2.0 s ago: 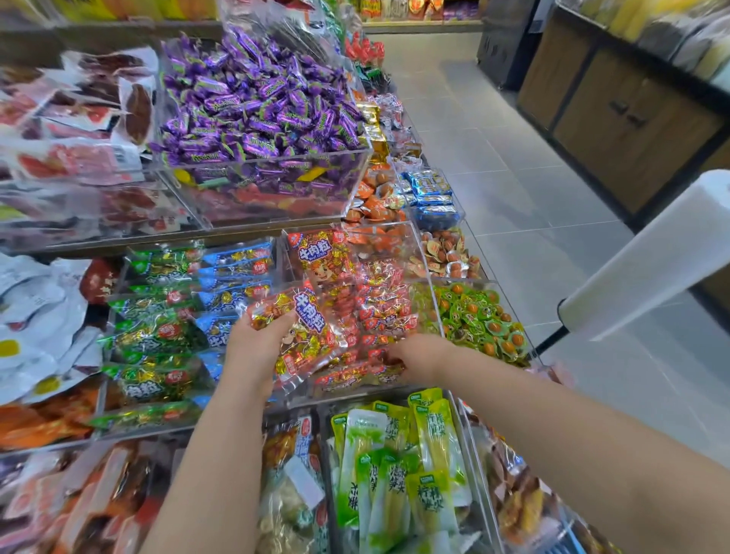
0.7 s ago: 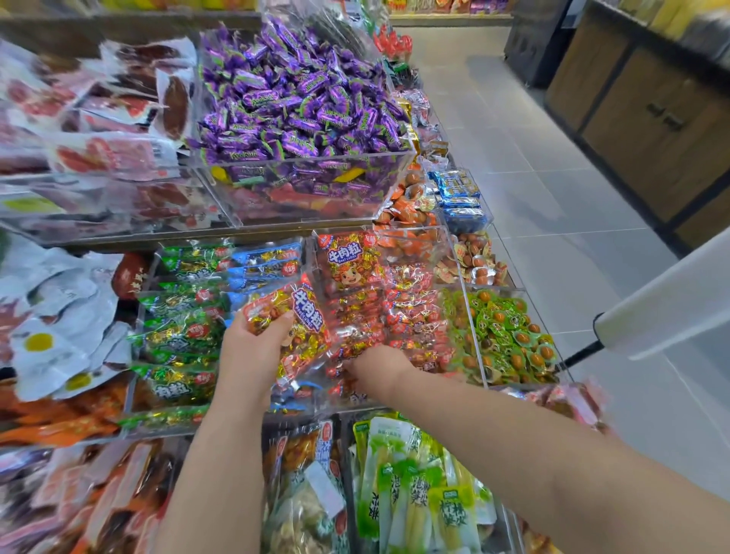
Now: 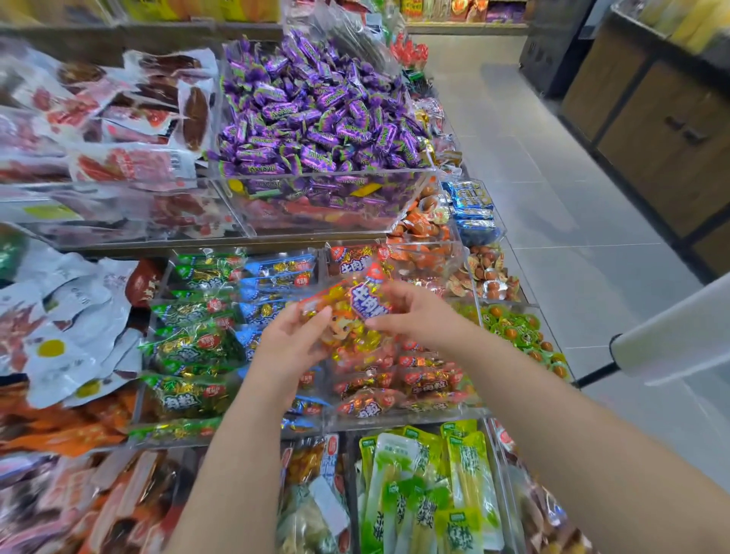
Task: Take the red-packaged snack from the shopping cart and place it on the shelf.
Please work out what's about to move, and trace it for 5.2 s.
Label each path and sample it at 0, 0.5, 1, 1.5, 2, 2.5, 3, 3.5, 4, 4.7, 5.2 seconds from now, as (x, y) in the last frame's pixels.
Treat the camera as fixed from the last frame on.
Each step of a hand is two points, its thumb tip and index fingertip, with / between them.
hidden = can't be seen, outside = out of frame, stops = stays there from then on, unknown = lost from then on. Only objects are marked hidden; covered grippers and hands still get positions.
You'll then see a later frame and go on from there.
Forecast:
red beef snack packet: (349, 307) (353, 269) (357, 267) (363, 278) (364, 295) hidden hidden hidden hidden hidden hidden
left hand: (335, 313)/(331, 308) (336, 331)/(288, 276) (335, 330)/(287, 275) (334, 328)/(289, 276) (407, 368)/(416, 370) outside outside outside outside outside outside
right hand: (363, 320)/(372, 283) (361, 279)/(367, 243) (351, 293)/(386, 265) (360, 286)/(398, 258) (459, 367)/(457, 362) outside outside outside outside outside outside

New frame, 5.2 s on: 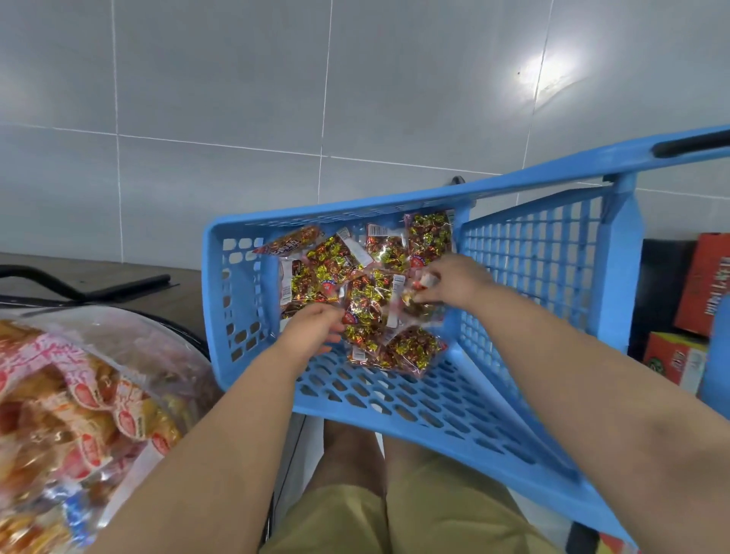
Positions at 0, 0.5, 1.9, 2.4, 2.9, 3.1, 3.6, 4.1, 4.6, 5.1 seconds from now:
red beef snack packet: hidden hidden (377, 254) (379, 251) (408, 301) (405, 314) (300, 469) hidden outside outside
red beef snack packet: hidden (423, 297) (332, 310) (299, 320) (297, 322) (280, 338) (142, 521) outside outside outside
red beef snack packet: (415, 299) (347, 299) (323, 317) hidden hidden hidden hidden hidden hidden hidden
left hand: (343, 307)/(342, 313) (344, 303)/(338, 293) (326, 291)/(327, 288) (298, 304)/(291, 300) (299, 306)/(293, 295) (283, 323)/(279, 312) (108, 525)/(129, 448) outside outside outside
right hand: (411, 299)/(413, 283) (415, 260)/(418, 245) (328, 301)/(333, 298) (369, 268)/(386, 252) (415, 307)/(430, 299) (417, 316)/(429, 298) (339, 413)/(327, 388) outside outside outside

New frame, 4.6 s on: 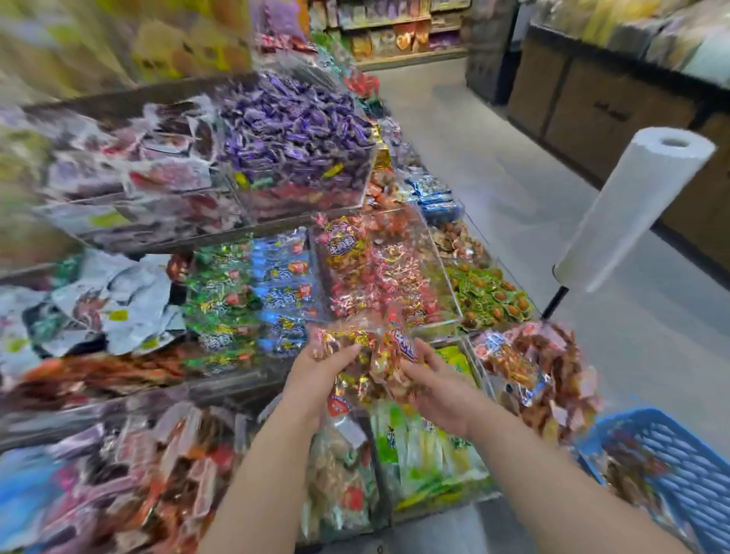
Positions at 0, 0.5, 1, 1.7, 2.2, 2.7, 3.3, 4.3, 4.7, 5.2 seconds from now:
red beef snack packet: (394, 360) (386, 263) (344, 245) (339, 238) (342, 237) (342, 237) (342, 237) hidden hidden hidden
red beef snack packet: (346, 366) (292, 305) (295, 264) (299, 261) (312, 256) (336, 264) (375, 241) (343, 258) (344, 245) (345, 257)
red beef snack packet: hidden hidden hidden hidden hidden (309, 241) (288, 262) (283, 265) (287, 265) (290, 264)
left hand: (361, 342)/(339, 330) (289, 276)/(254, 282) (294, 247)/(279, 258) (296, 249)/(287, 251) (306, 225)/(285, 250) (338, 235)/(303, 243) (279, 241)/(259, 252) (267, 246)/(242, 256) (271, 241)/(254, 260) (278, 236)/(266, 257)
right hand: (398, 365)/(403, 340) (392, 278)/(421, 251) (342, 267)/(370, 237) (331, 261)/(370, 220) (363, 236)/(393, 214) (352, 258)/(331, 286) (377, 249)/(373, 254) (341, 282)/(360, 223) (341, 262)/(372, 204) (338, 272)/(376, 217)

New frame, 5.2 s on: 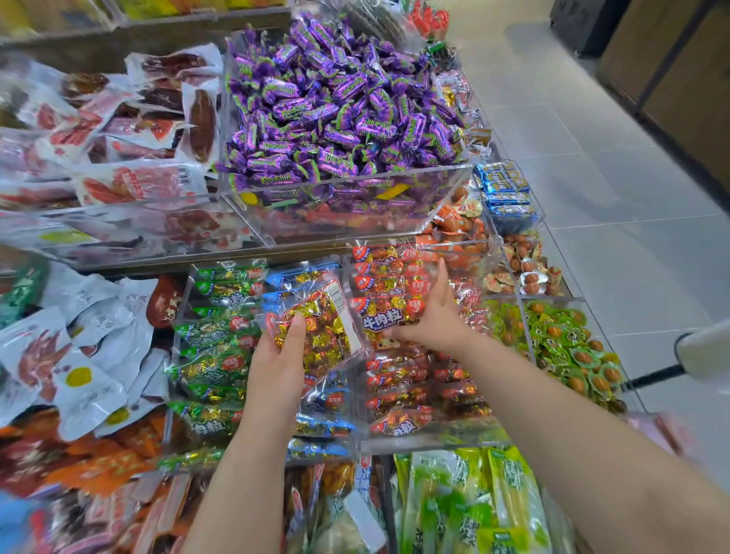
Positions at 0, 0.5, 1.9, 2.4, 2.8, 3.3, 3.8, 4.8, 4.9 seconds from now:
red beef snack packet: (314, 327) (319, 326) (389, 334) (387, 321) (395, 347) (389, 345) (389, 345) hidden hidden
left hand: (298, 310)/(282, 309) (317, 320)/(305, 307) (363, 353)/(339, 313) (360, 359)/(337, 311) (358, 358)/(336, 311) (399, 388)/(401, 375) outside unknown
right hand: (378, 333)/(440, 254) (396, 332)/(455, 268) (401, 344)/(419, 328) (378, 337)/(436, 282) (382, 367)/(450, 290) (486, 412)/(483, 407) outside outside outside

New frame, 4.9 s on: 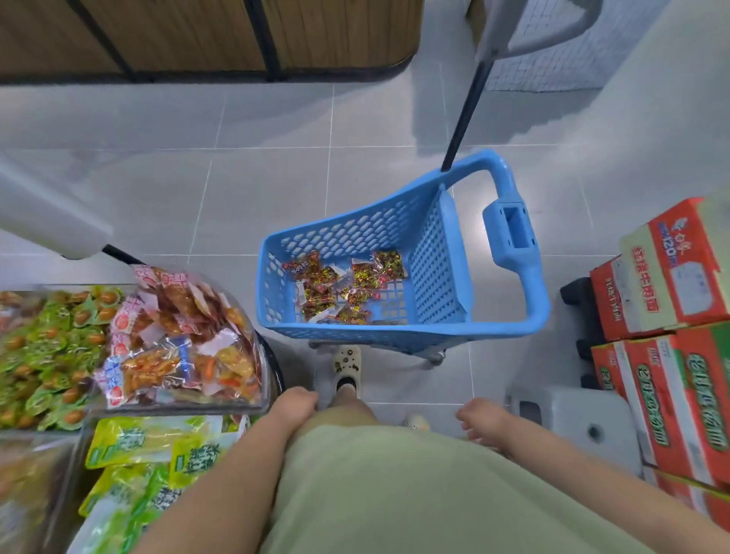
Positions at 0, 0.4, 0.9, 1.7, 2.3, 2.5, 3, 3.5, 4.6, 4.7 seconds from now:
red beef snack packet: (389, 265) (389, 265) (389, 265) (389, 265) (389, 265) (387, 263) (383, 283) (348, 291) (315, 286) (312, 280)
red beef snack packet: hidden hidden (344, 281) (348, 321) (336, 280) (331, 275) (323, 283) (323, 279) hidden hidden
left hand: (313, 404)/(313, 411) (296, 306)/(296, 307) (304, 273)/(305, 279) (307, 299)/(312, 301) (341, 270)/(339, 283) (336, 271)/(326, 270) (324, 278)/(325, 280) (325, 259)/(331, 268) (310, 265)/(303, 266) (305, 258)/(296, 259)
right hand: (462, 416)/(462, 418) (403, 327)/(397, 329) (384, 281)/(381, 278) (350, 312)/(375, 313) (344, 275)/(349, 270) (379, 255)/(387, 254) (370, 273)/(402, 275) (342, 273)/(365, 278) (360, 278)/(383, 276) (359, 270)/(383, 266)

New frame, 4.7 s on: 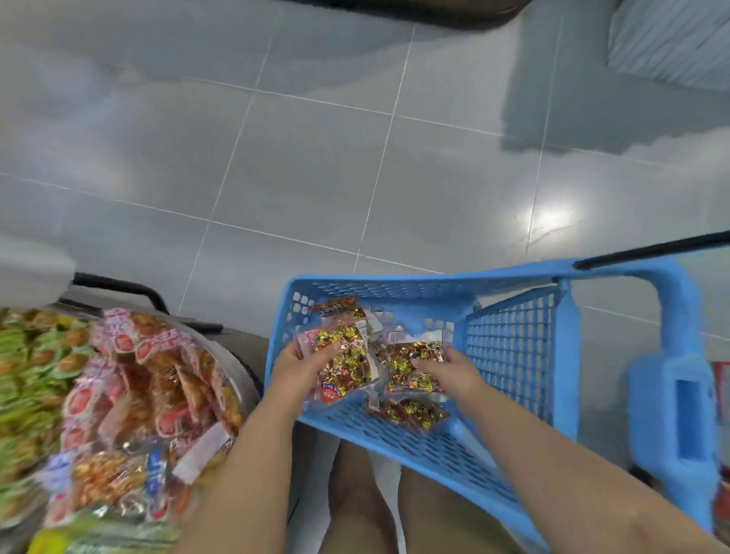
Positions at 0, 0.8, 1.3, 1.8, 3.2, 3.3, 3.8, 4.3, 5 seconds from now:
red beef snack packet: (413, 363) outside outside outside outside outside outside hidden hidden
red beef snack packet: (342, 360) outside outside outside outside outside outside outside outside
left hand: (340, 345)/(327, 337) outside outside unknown
right hand: (409, 359)/(439, 344) outside outside outside outside outside outside outside unknown

